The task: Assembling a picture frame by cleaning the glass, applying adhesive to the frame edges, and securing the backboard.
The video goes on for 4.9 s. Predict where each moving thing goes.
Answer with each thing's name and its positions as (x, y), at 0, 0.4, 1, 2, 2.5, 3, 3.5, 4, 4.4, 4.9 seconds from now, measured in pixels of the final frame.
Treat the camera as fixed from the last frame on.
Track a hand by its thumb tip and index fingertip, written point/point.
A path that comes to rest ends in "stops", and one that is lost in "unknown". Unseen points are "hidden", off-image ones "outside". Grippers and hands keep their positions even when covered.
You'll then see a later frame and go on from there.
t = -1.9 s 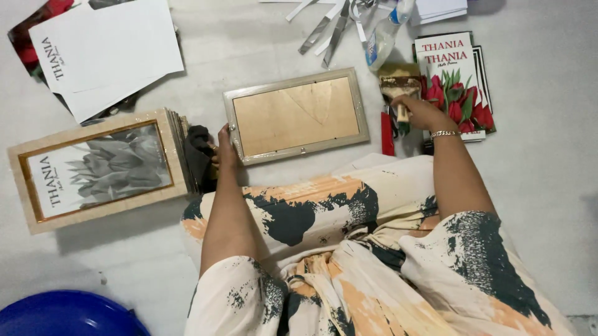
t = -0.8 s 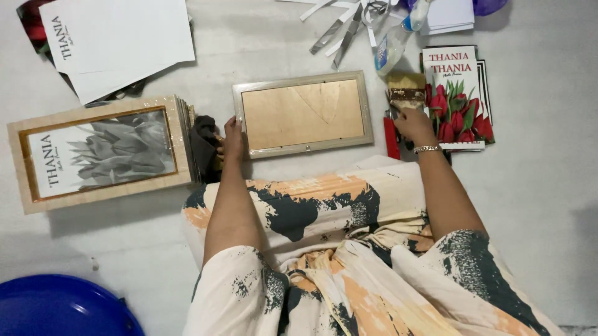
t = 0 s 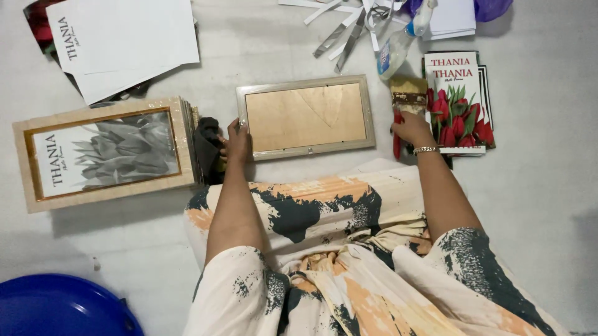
red utility knife: (397, 135) (399, 104) (374, 103) (359, 127) (359, 126) (355, 141) (314, 132) (309, 130) (304, 123) (321, 136)
left hand: (245, 122)/(238, 118) (245, 124)/(237, 120) (246, 124)/(236, 119) (306, 145)/(304, 136) (320, 156)/(321, 146) (321, 155)/(323, 146) (284, 148)/(284, 144) (286, 142)/(285, 141) (288, 144)/(288, 140) (291, 142)/(290, 144)
right hand: (395, 126)/(399, 122) (407, 86)/(408, 92) (378, 95)/(380, 94) (355, 131)/(356, 125) (352, 134)/(351, 128) (356, 147)/(351, 141) (310, 136)/(309, 133) (304, 135)/(304, 131) (298, 128)/(299, 125) (298, 141)/(299, 139)

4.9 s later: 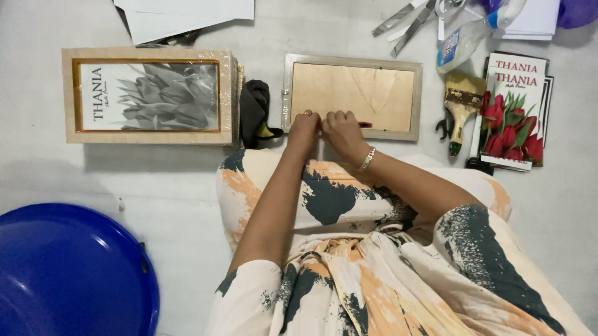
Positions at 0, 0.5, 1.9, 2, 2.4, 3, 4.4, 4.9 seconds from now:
red utility knife: (353, 124) (322, 115) (377, 83) (384, 82) (388, 79) (406, 53) (412, 121) (427, 126)
left hand: (318, 125)/(317, 126) (297, 114)/(294, 97) (291, 115)/(277, 97) stops
right hand: (328, 125)/(329, 123) (309, 106)/(315, 104) (365, 92)/(376, 79) (382, 90)/(389, 79) (386, 88)/(392, 75) (390, 58)/(395, 62) (408, 106)/(406, 111) (418, 108)/(415, 102)

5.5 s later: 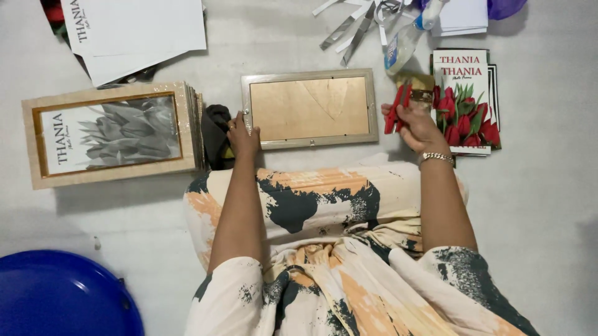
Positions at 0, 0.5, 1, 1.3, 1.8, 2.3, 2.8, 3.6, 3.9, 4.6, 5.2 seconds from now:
red utility knife: (397, 108) (383, 122) (381, 122) (380, 122) (382, 123) (379, 124) (382, 130) (376, 117) stops
left hand: (257, 128)/(241, 111) (259, 129)/(242, 111) (260, 130)/(243, 112) (260, 131)/(243, 112) (260, 130)/(243, 112) (270, 132)/(240, 111) (270, 135)/(240, 110) (268, 137)/(241, 113) (269, 136)/(242, 113) (278, 132)/(263, 103) (359, 127)/(364, 125)
right hand: (399, 105)/(397, 98) (375, 131)/(388, 130) (374, 131)/(387, 131) (376, 132)/(388, 131) (384, 132)/(391, 132) (380, 121)/(388, 128) (379, 120)/(378, 129) (375, 123)/(383, 125) (374, 124)/(382, 126) (381, 117)/(382, 126) (372, 112)/(390, 125)

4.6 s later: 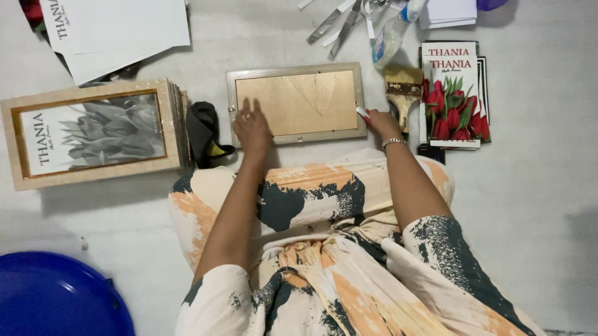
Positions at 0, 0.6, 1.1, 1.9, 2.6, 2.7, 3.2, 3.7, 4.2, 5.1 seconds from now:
red utility knife: (368, 119) (369, 112) (372, 110) (376, 106) (381, 146) stops
left hand: (270, 130)/(255, 100) (352, 123)/(357, 122) (359, 122)/(363, 120) (355, 124)/(365, 113) (361, 124)/(361, 120) (362, 126)/(359, 122) (304, 103)/(300, 69) (290, 91)/(294, 71) (299, 114)/(292, 70) (246, 111)/(232, 104)
right hand: (374, 113)/(375, 123) (365, 108)/(384, 122) (364, 109)/(383, 121) (374, 113)/(377, 114) (360, 102)/(361, 98) (357, 103)/(359, 99) (355, 97)/(360, 96) (363, 94)/(366, 97) (360, 92)/(363, 94) (365, 97)/(370, 90)

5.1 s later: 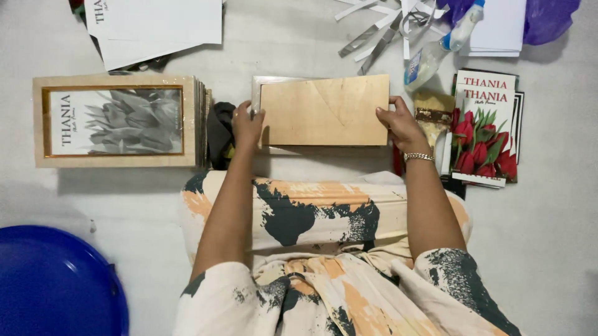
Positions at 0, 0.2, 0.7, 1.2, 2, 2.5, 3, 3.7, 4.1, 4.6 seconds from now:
plywood backboard: (324, 111) (327, 112) (323, 112) (316, 109) (327, 34) (323, 48) (318, 48) stops
clear plastic film: hidden hidden hidden hidden (313, 114) (313, 114) (313, 114) (312, 122) (307, 127) (217, 101)
left hand: (262, 111)/(250, 103) (258, 122)/(252, 120) (266, 139)/(262, 117) (266, 138)/(264, 117) (269, 130)/(262, 115) (271, 129)/(262, 119) (273, 134)/(260, 118) (288, 142)/(271, 117) (319, 149)/(326, 136) (222, 122)/(216, 105)
right hand: (379, 109)/(385, 103) (383, 107)/(389, 99) (376, 124)/(380, 105) (363, 124)/(366, 101) (375, 57)/(378, 51) (368, 74)/(386, 61) (370, 152)/(379, 144) (349, 147)/(355, 144) (328, 153)/(324, 148) (367, 131)/(370, 131)

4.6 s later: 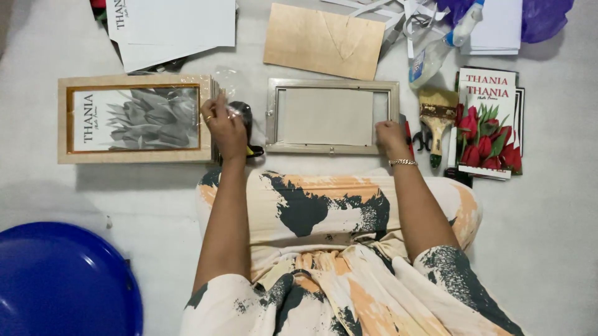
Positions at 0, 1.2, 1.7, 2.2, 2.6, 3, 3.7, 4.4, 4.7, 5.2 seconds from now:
wide paintbrush with wooden handle: (437, 119) (437, 119) (437, 119) (437, 119) (437, 119) (441, 111) (470, 108) (427, 104) (326, 112) (404, 115)
clear plastic film: (227, 91) (233, 102) (241, 101) (248, 97) stops
red tulip insert card: (328, 117) (328, 113) (471, 104) (505, 105) (495, 115) (487, 112) stops
left hand: (231, 113)/(225, 96) (256, 113)/(254, 108) (257, 122)/(257, 116) (270, 116)/(274, 111) (276, 119)/(275, 120) (265, 126)/(262, 120) (263, 133)/(264, 124) (268, 127)/(265, 124) (272, 138)/(270, 122) (266, 138)/(266, 118)
right hand: (374, 125)/(377, 124) (369, 125)/(373, 117) (528, 118)/(529, 106) (517, 148)/(510, 141) (484, 136)/(481, 126) (429, 132)/(432, 126) (470, 105)/(498, 99) (422, 103)/(434, 93) (327, 109)/(327, 100) (410, 119)/(412, 108)

